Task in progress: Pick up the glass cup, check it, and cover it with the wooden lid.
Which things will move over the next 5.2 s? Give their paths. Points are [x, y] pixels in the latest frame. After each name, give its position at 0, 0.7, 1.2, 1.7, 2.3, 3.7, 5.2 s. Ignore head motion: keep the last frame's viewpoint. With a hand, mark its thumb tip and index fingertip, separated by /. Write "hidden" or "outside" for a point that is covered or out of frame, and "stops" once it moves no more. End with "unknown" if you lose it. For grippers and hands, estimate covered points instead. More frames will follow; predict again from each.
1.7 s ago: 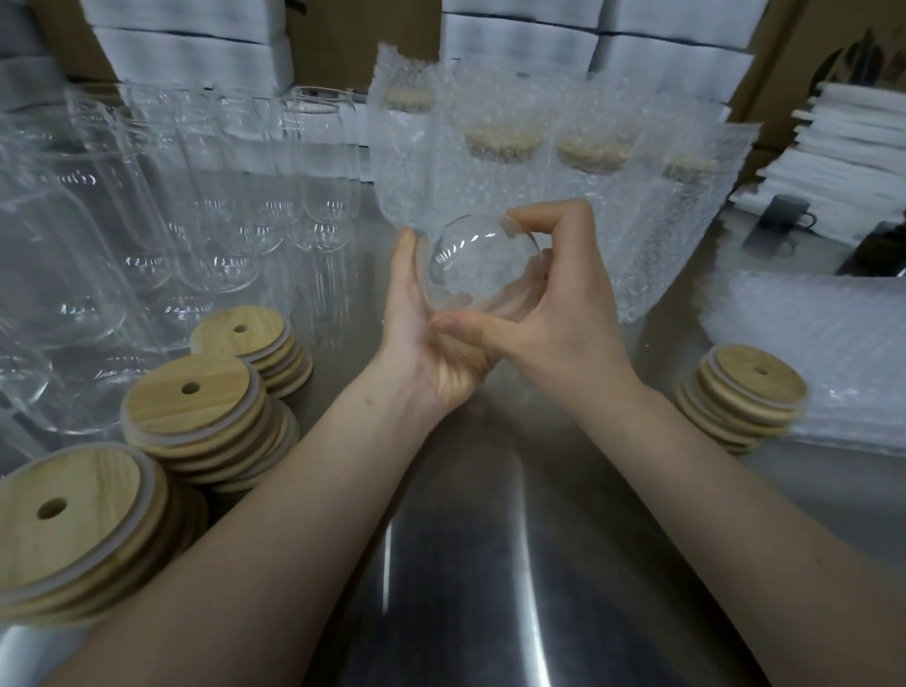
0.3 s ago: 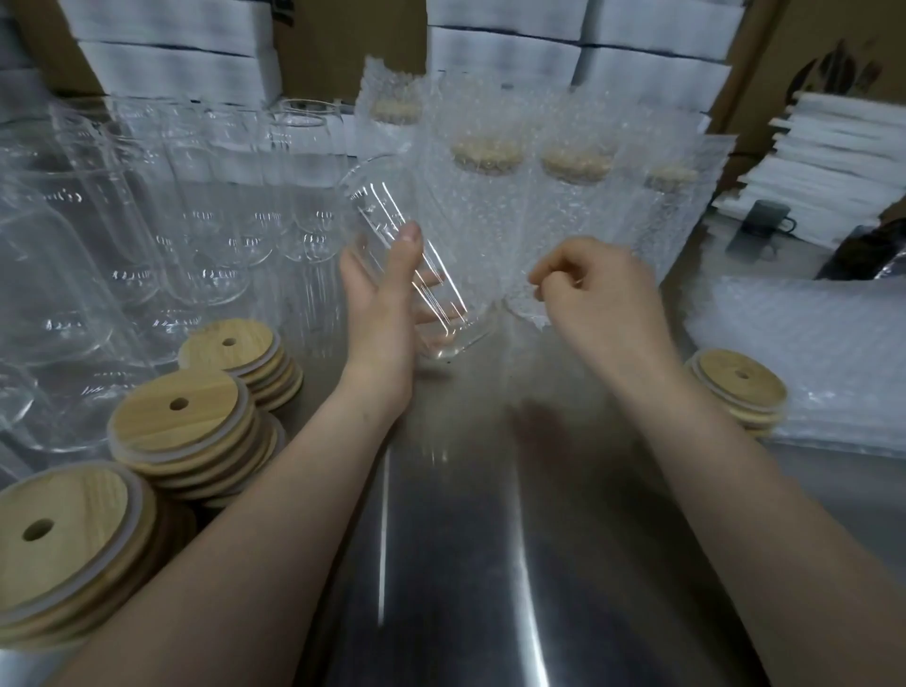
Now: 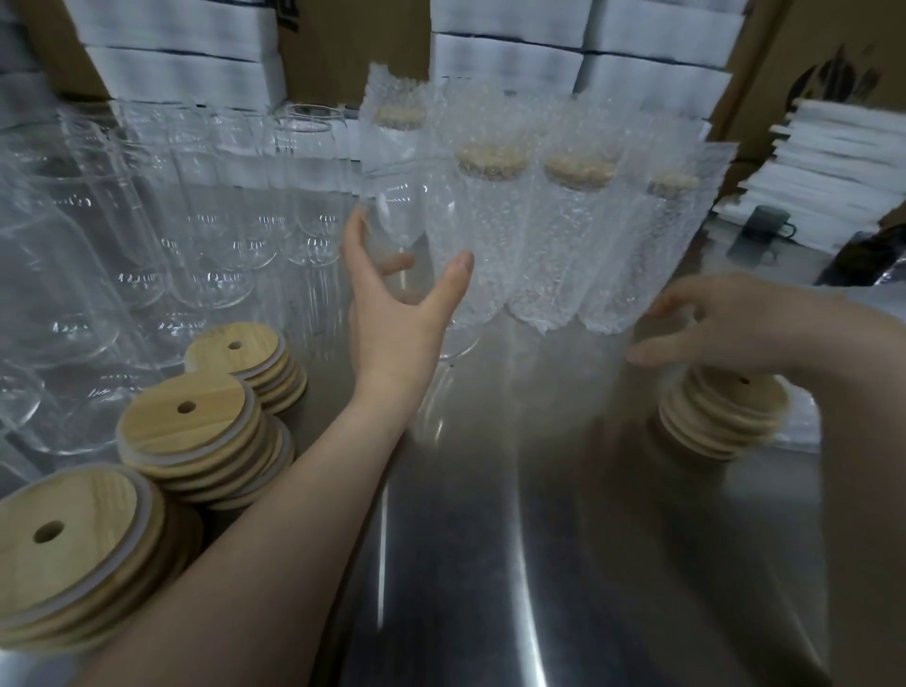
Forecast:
clear glass cup: [422, 262] [404, 266] [403, 266] [402, 264] [400, 263] [401, 262] [388, 259]
round wooden lid: [743, 385] [609, 321] [506, 323] [504, 330] [509, 329] [517, 328] [506, 321]
left hand: [468, 253]/[367, 205] [452, 267]/[359, 231] [458, 280]/[355, 233] [464, 281]/[354, 233] [458, 276]/[365, 241] [458, 276]/[369, 240] [448, 273]/[358, 246]
right hand: [621, 358]/[647, 322] [573, 294]/[573, 272] [504, 276]/[476, 284] [458, 346]/[473, 298] [510, 302]/[482, 296] [520, 288]/[497, 289] [511, 298]/[481, 298]

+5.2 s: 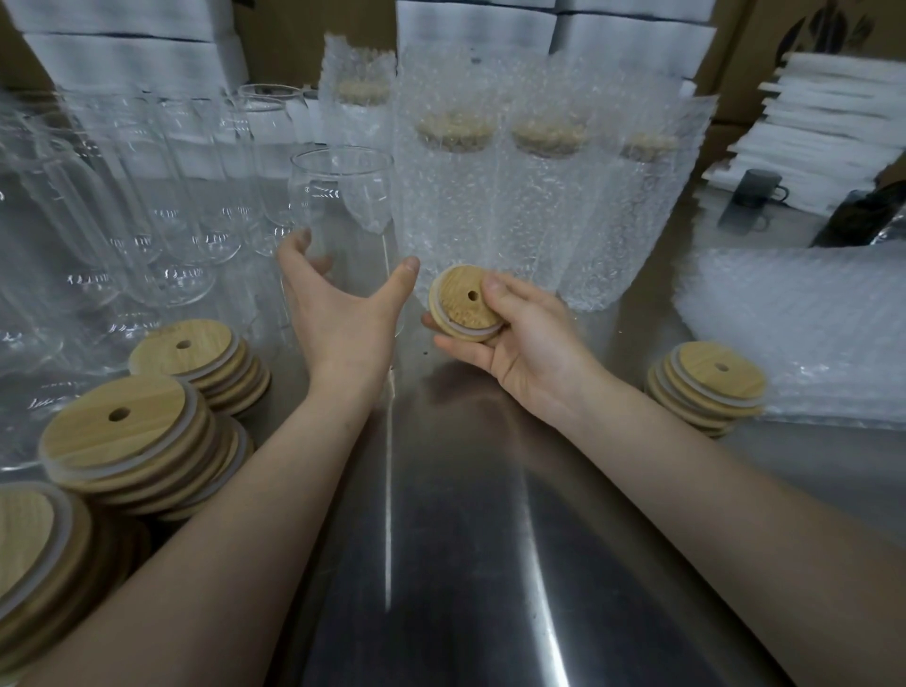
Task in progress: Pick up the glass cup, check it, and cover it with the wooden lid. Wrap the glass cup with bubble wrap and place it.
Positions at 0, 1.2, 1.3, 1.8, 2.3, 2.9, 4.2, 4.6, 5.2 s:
clear glass cup: [348, 244] [352, 243] [351, 243] [361, 244] [411, 235] [438, 253] [435, 260] [387, 241] [337, 252]
round wooden lid: [469, 302] [483, 302] [480, 301] [501, 268] [536, 238] [513, 227] [512, 237] [413, 171] [327, 157]
left hand: [412, 254]/[317, 231] [414, 254]/[317, 230] [414, 256]/[319, 230] [421, 260]/[322, 225] [438, 291]/[355, 200] [432, 316]/[402, 200] [428, 314]/[410, 205] [431, 277]/[333, 207] [392, 257]/[269, 215]
right hand: [482, 278]/[451, 280] [491, 263]/[491, 274] [494, 272]/[477, 270] [518, 264]/[480, 257] [556, 214]/[538, 199] [498, 244]/[511, 182] [490, 246]/[509, 179] [683, 184]/[640, 180] [750, 254]/[745, 268]

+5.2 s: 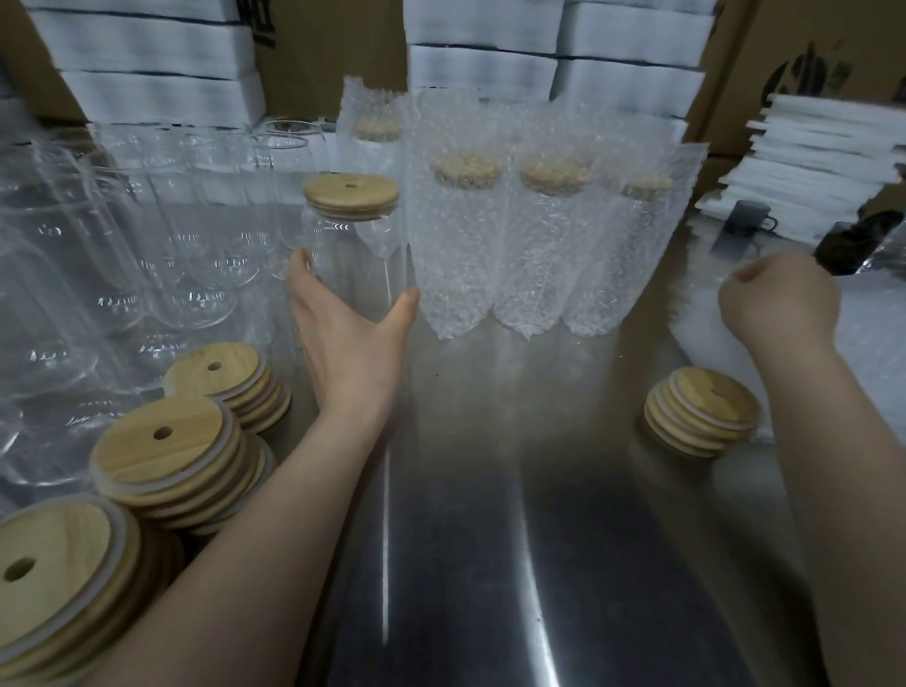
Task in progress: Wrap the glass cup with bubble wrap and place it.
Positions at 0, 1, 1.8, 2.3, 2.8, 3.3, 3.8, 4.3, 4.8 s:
clear glass cup: [358, 280] [358, 282] [358, 282] [358, 282] [388, 227] [481, 217] [510, 218] [503, 212] [525, 214]
round wooden lid: [351, 194] [351, 194] [351, 194] [351, 194] [407, 133] [588, 157] [618, 156] [621, 155] [616, 139]
bubble wrap bag: [793, 337] [548, 387] [524, 358] [533, 349] [545, 343] [507, 370] [511, 359] [523, 374] [543, 390]
left hand: [408, 285]/[295, 246] [514, 328]/[517, 315] [472, 355]/[479, 316] [458, 343]/[459, 340] [451, 325]/[453, 333] [462, 302]/[465, 314] [445, 364]/[460, 295] [517, 343]/[484, 289] [493, 350]/[435, 253]
right hand: [741, 285]/[738, 297] [495, 296]/[500, 290] [537, 312]/[487, 263] [360, 239]/[380, 145] [351, 205]/[415, 122] [534, 190]/[578, 157] [552, 197]/[612, 158] [561, 188]/[610, 155] [537, 200]/[608, 136]

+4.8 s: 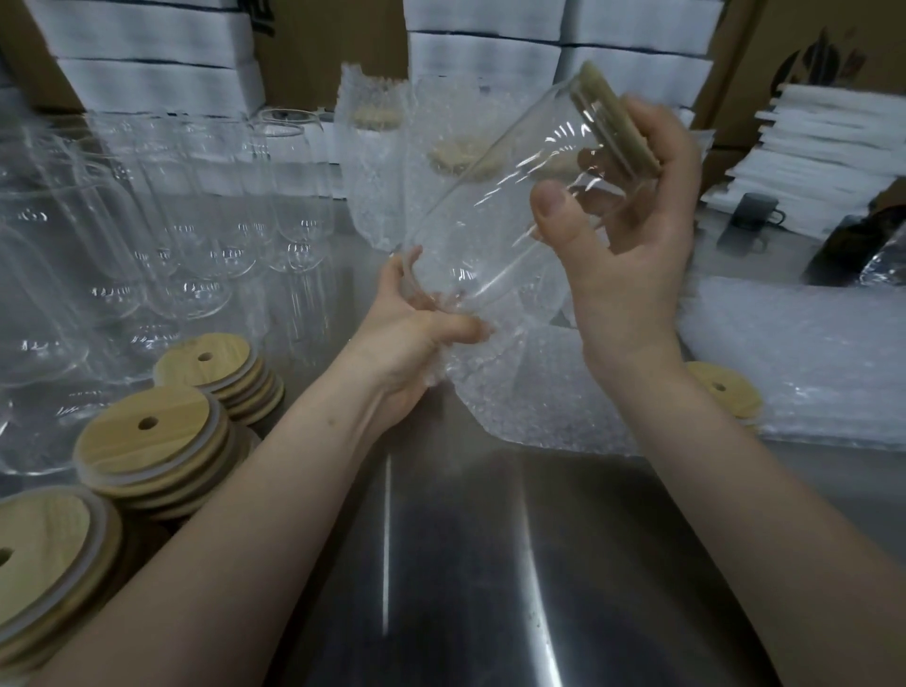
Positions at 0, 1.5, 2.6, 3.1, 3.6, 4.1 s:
clear glass cup: [521, 201] [578, 230] [574, 238] [547, 248] [514, 280] [496, 307]
round wooden lid: [616, 122] [666, 148] [655, 173] [605, 168] [548, 189] [517, 210]
bubble wrap bag: [538, 382] [517, 374] [496, 392] [500, 411] [475, 412] [475, 411]
left hand: [489, 342]/[431, 243] [468, 293]/[461, 272] [493, 291]/[471, 256] [521, 323]/[482, 252] [508, 295]/[478, 242] [489, 258]/[466, 249]
right hand: [533, 186]/[608, 119] [595, 173]/[661, 145] [598, 161]/[647, 156] [548, 190]/[601, 163] [503, 226]/[542, 178] [488, 241]/[508, 208]

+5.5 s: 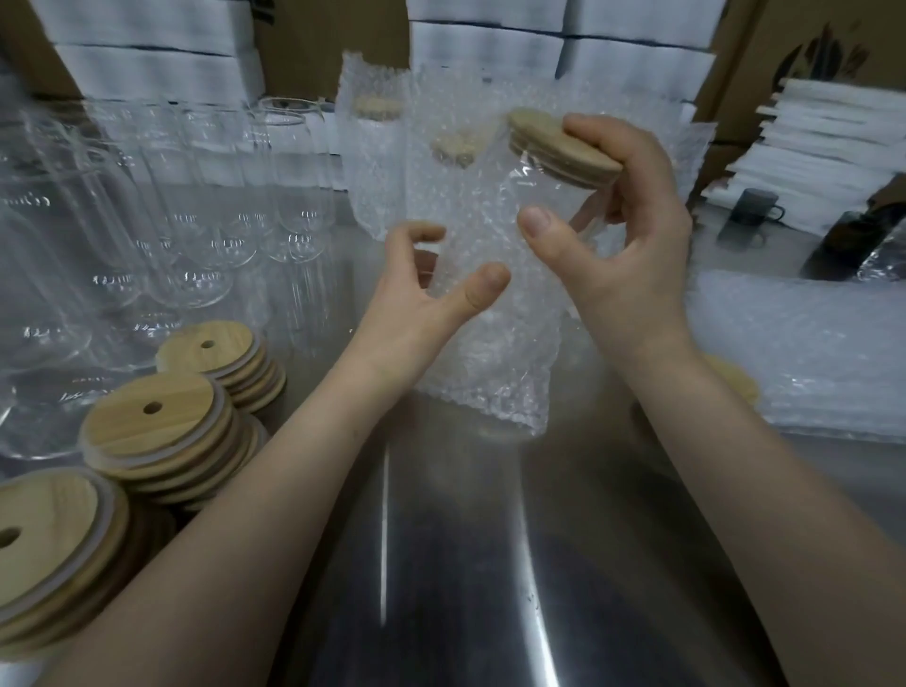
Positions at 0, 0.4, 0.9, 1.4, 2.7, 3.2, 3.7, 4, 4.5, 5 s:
clear glass cup: [521, 255] [511, 271] [493, 280] [484, 289] [470, 296] [473, 297] [475, 297] [478, 302] [473, 299] [472, 292]
round wooden lid: [563, 147] [541, 165] [503, 180] [490, 198] [479, 206] [480, 208] [479, 208] [479, 216] [474, 211] [474, 201]
bubble wrap bag: [498, 305] [502, 290] [493, 283] [486, 280] [470, 281] stops
left hand: [506, 276]/[458, 228] [520, 326]/[476, 244] [510, 317]/[452, 242] [508, 329]/[459, 237] [434, 203]/[426, 175] [408, 197]/[418, 155] [403, 208]/[413, 161] [455, 208]/[426, 149] [427, 210]/[446, 182] [417, 223]/[416, 210]
right hand: [531, 202]/[568, 133] [509, 217]/[544, 149] [534, 204]/[520, 141] [572, 234]/[552, 212] [526, 192]/[525, 180] [557, 196]/[540, 161] [545, 203]/[544, 193] [514, 197]/[531, 167] [534, 219]/[531, 201] [535, 225]/[531, 208]

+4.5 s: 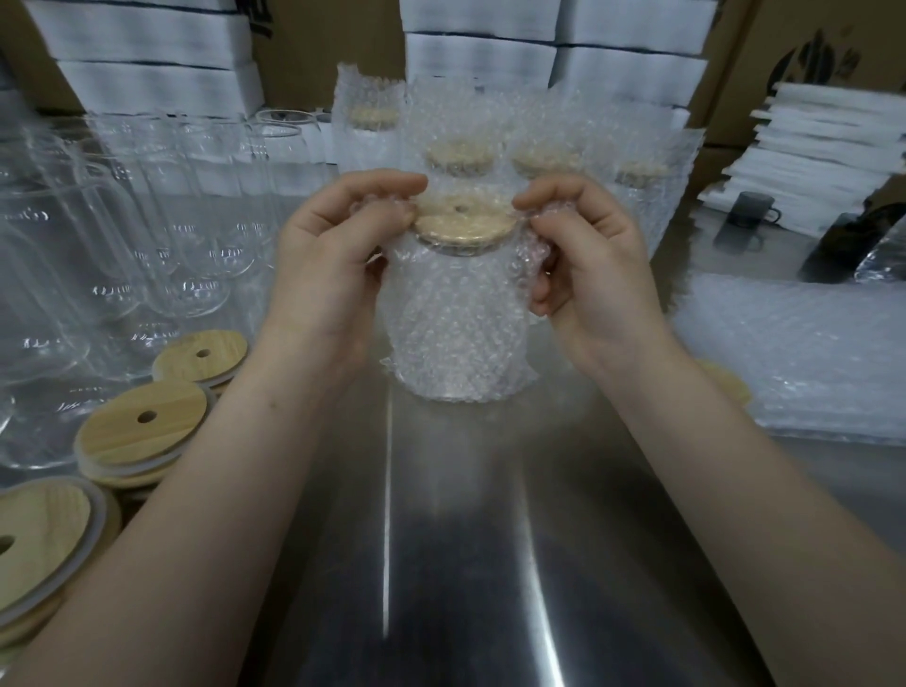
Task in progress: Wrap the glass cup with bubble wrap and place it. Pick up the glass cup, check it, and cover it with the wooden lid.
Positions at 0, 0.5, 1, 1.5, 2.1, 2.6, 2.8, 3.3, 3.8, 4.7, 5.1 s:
clear glass cup: [460, 307] [461, 299] [455, 292] [431, 285] [333, 217] [348, 191] [347, 192] [355, 195] [353, 183] stops
round wooden lid: [463, 220] [464, 210] [455, 202] [442, 204] [318, 133] [342, 125] [341, 125] [350, 125] [352, 123] stops
bubble wrap bag: [460, 297] [461, 294] [455, 287] [430, 284] [330, 216] [345, 190] [344, 191] [352, 194] [351, 179] stops
clear glass cup: [283, 193] [283, 193] [283, 193] [283, 193] [283, 193] [283, 193] [283, 193] [283, 193] [283, 193] [331, 208] [410, 235]
left hand: [417, 219]/[433, 192] [407, 232]/[406, 220] [410, 242]/[385, 221] [471, 276]/[433, 243] [387, 284]/[286, 237] [374, 314]/[356, 272] [375, 314]/[356, 273] [374, 312]/[355, 270] [373, 313]/[357, 271] [361, 256]/[268, 221] [463, 276]/[360, 209]
right hand: [523, 227]/[518, 209] [525, 232]/[520, 216] [493, 218]/[499, 203] [386, 274]/[454, 196] [292, 193]/[366, 141] [319, 171]/[385, 118] [324, 168]/[386, 111] [360, 160]/[381, 117] [326, 143]/[318, 58] [311, 211]/[336, 185] [435, 234]/[483, 161]

